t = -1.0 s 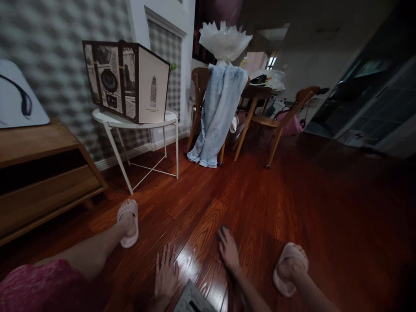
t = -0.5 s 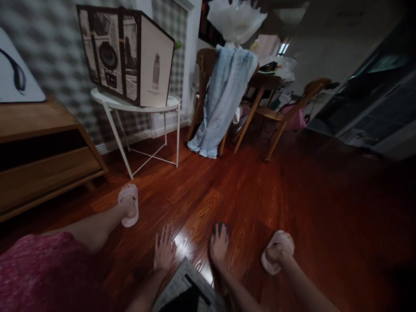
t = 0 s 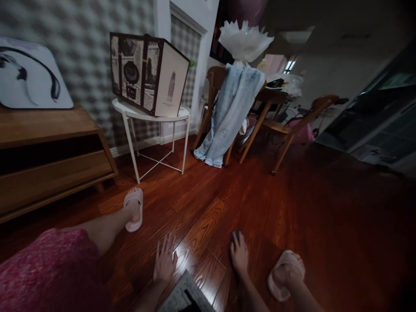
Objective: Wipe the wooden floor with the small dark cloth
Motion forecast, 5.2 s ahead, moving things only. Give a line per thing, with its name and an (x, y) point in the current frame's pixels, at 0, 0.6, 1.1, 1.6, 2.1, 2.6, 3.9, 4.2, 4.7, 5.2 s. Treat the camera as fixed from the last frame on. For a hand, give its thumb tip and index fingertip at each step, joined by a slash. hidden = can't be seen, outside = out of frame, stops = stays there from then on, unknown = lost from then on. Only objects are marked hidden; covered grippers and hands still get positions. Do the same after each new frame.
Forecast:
small dark cloth: (236, 238) (191, 242) (252, 248) (188, 244) (253, 247) (196, 237) hidden (222, 214) (178, 214) (249, 245)
right hand: (232, 244)/(231, 233) (188, 253)/(186, 238) (246, 249)/(251, 241) (183, 257)/(180, 242) (247, 250)/(251, 242) (198, 249)/(193, 236) unknown

